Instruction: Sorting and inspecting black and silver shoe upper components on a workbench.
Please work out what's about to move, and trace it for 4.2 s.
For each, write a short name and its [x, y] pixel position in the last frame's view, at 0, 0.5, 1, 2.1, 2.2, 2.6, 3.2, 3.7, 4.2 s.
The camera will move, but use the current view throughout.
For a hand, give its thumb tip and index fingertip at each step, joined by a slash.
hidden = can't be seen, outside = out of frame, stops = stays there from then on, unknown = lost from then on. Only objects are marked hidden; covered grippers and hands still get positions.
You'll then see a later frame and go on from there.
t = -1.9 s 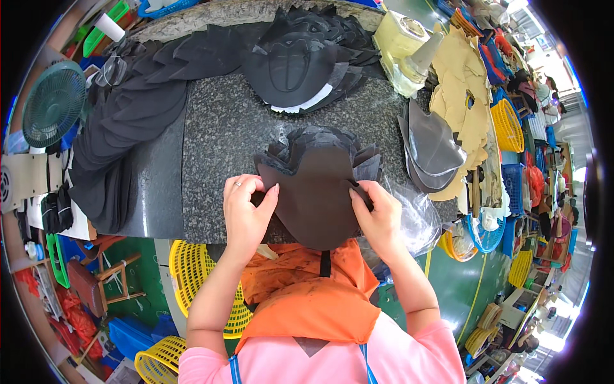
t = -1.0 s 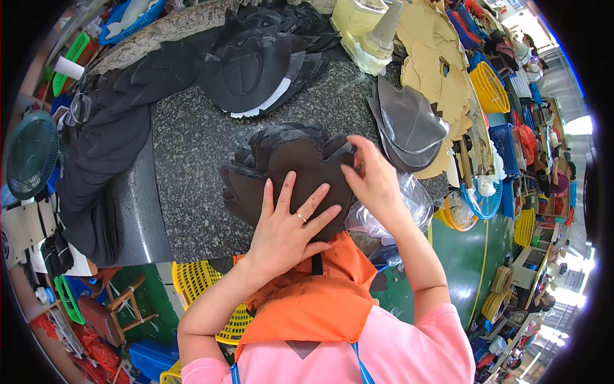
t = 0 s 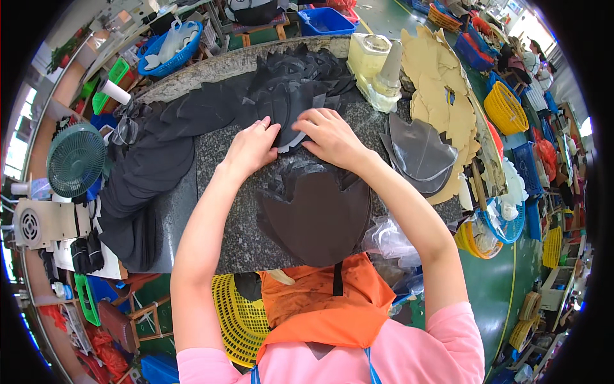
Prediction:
black shoe upper with white toe patch: [288, 117] [322, 207] [321, 210] [308, 185] stops
black shoe upper with white toe patch: [291, 130] [188, 102] [227, 169] stops
dark brown fabric lining piece: [420, 149] [420, 149] [421, 149] [334, 220] [333, 212] [339, 206] [359, 219] [362, 219] [348, 197]
clear plastic backing film: hidden hidden hidden [348, 216] [349, 214] [362, 210] [347, 221] [349, 220] [356, 223]
left hand: [271, 140]/[274, 124] [157, 125]/[155, 108] [327, 271]/[330, 252] [305, 204]/[314, 196] [309, 197]/[314, 196] [318, 186]/[327, 187] [328, 182]/[337, 184] [330, 183]/[339, 186] [323, 197]/[316, 174]
right hand: [307, 143]/[297, 131] [335, 252]/[329, 243] [421, 178]/[419, 175] [348, 229]/[357, 232] [347, 224]/[358, 217] [348, 216]/[346, 203] [347, 232]/[336, 224] [344, 233]/[338, 224] [368, 202]/[370, 189]

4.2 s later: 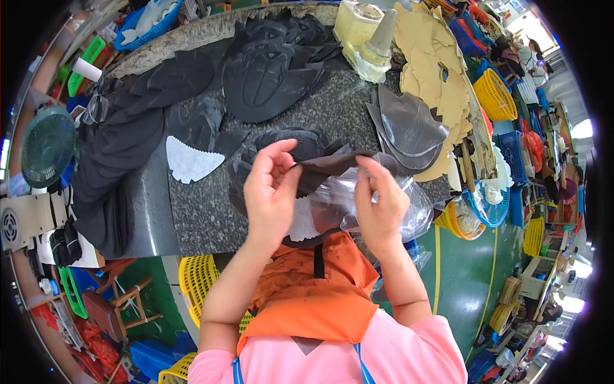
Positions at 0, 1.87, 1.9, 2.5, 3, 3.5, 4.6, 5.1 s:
black shoe upper with white toe patch: [200, 141] [200, 141] [200, 141] [200, 141] [198, 134] [287, 185] [285, 170] [285, 170]
dark brown fabric lining piece: [331, 171] [297, 194] [297, 195] [299, 190] [293, 193] [293, 193] hidden hidden
dark brown fabric lining piece: [412, 123] [412, 123] [412, 123] [412, 123] [409, 121] [412, 123] [337, 181] [296, 178]
clear plastic backing film: hidden hidden hidden hidden hidden hidden [335, 189] [353, 186]
left hand: [304, 169]/[297, 144] [248, 180]/[239, 183] [248, 180]/[239, 184] [320, 231]/[320, 187] [177, 176]/[177, 149] [299, 243]/[308, 232] [302, 194]/[307, 182] [254, 150]/[261, 149]
right hand: [354, 177]/[356, 163] [329, 181]/[334, 175] [328, 181]/[333, 175] [344, 172]/[352, 179] [400, 151]/[402, 139] [410, 154]/[409, 149] [324, 205]/[336, 208] [383, 174]/[382, 164]

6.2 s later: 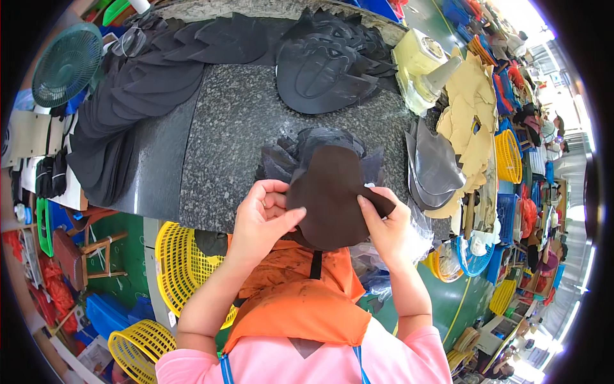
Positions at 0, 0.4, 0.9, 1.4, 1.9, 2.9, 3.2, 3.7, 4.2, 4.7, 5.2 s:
dark brown fabric lining piece: [331, 197] [320, 191] [318, 183] [332, 183] [318, 192] stops
black shoe upper with white toe patch: [318, 75] [318, 75] [318, 75] [318, 75] [326, 83] [85, 45] [196, 179] [199, 175] [202, 175] [204, 172] [209, 182]
bunch of black shoe uppers with white toe patches: hidden hidden hidden hidden hidden [293, 93] [278, 78] stops
left hand: [292, 201]/[292, 197] [276, 196]/[268, 198] [338, 225]/[344, 188] [335, 221]/[353, 185] [292, 110]/[306, 91] [64, 90]/[63, 83] [224, 215]/[222, 203] [233, 212]/[227, 204] [232, 209]/[226, 203] [236, 207]/[229, 200] [241, 231]/[231, 222]
right hand: [360, 200]/[364, 192] [360, 188]/[361, 180] [361, 185]/[364, 185] [388, 175]/[396, 175] [357, 115]/[360, 96] [341, 100]/[332, 83] [256, 175]/[252, 138] [207, 182]/[223, 136] [220, 204]/[236, 160] [221, 186]/[241, 142] [204, 228]/[189, 197]

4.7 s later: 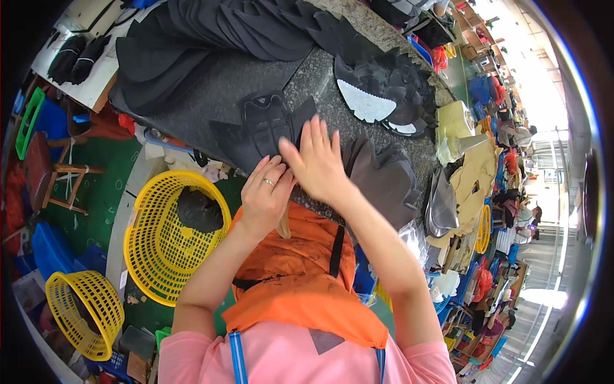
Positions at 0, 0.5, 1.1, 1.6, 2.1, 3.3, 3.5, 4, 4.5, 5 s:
black shoe upper with white toe patch: [266, 134] [276, 145] [276, 145] [276, 145] [277, 143] [261, 149] [263, 147] [254, 154] [332, 127] [367, 183]
left hand: [290, 178]/[290, 170] [285, 203]/[284, 191] [280, 200]/[285, 188] [285, 199]/[285, 189] [285, 197]/[285, 186] [277, 191]/[280, 180] [277, 188]/[279, 178] [274, 198]/[275, 187] [290, 120]/[295, 86] [333, 233]/[359, 227]
right hand: [282, 154]/[312, 125] [259, 185]/[250, 149] [236, 152]/[232, 116] [256, 176]/[247, 135] [254, 167]/[248, 128] [287, 173]/[293, 133] [283, 128]/[298, 95] [259, 142]/[268, 103] [427, 202]/[434, 193] [428, 218]/[428, 213]

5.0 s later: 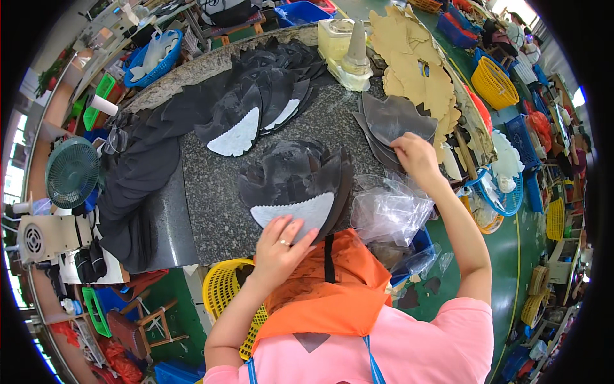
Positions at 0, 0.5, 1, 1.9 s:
dark brown fabric lining piece: [397, 120] [350, 184] [331, 181] [312, 199]
black shoe upper with white toe patch: [291, 190] [290, 176] stops
clear plastic backing film: hidden hidden [314, 197] [381, 206]
left hand: [305, 247]/[313, 231] [320, 203]/[316, 187] [301, 191]/[302, 181] [263, 164]/[270, 162]
right hand: [399, 148]/[395, 144] [326, 195]/[323, 192] [318, 199]/[318, 198] [404, 182]/[399, 173]

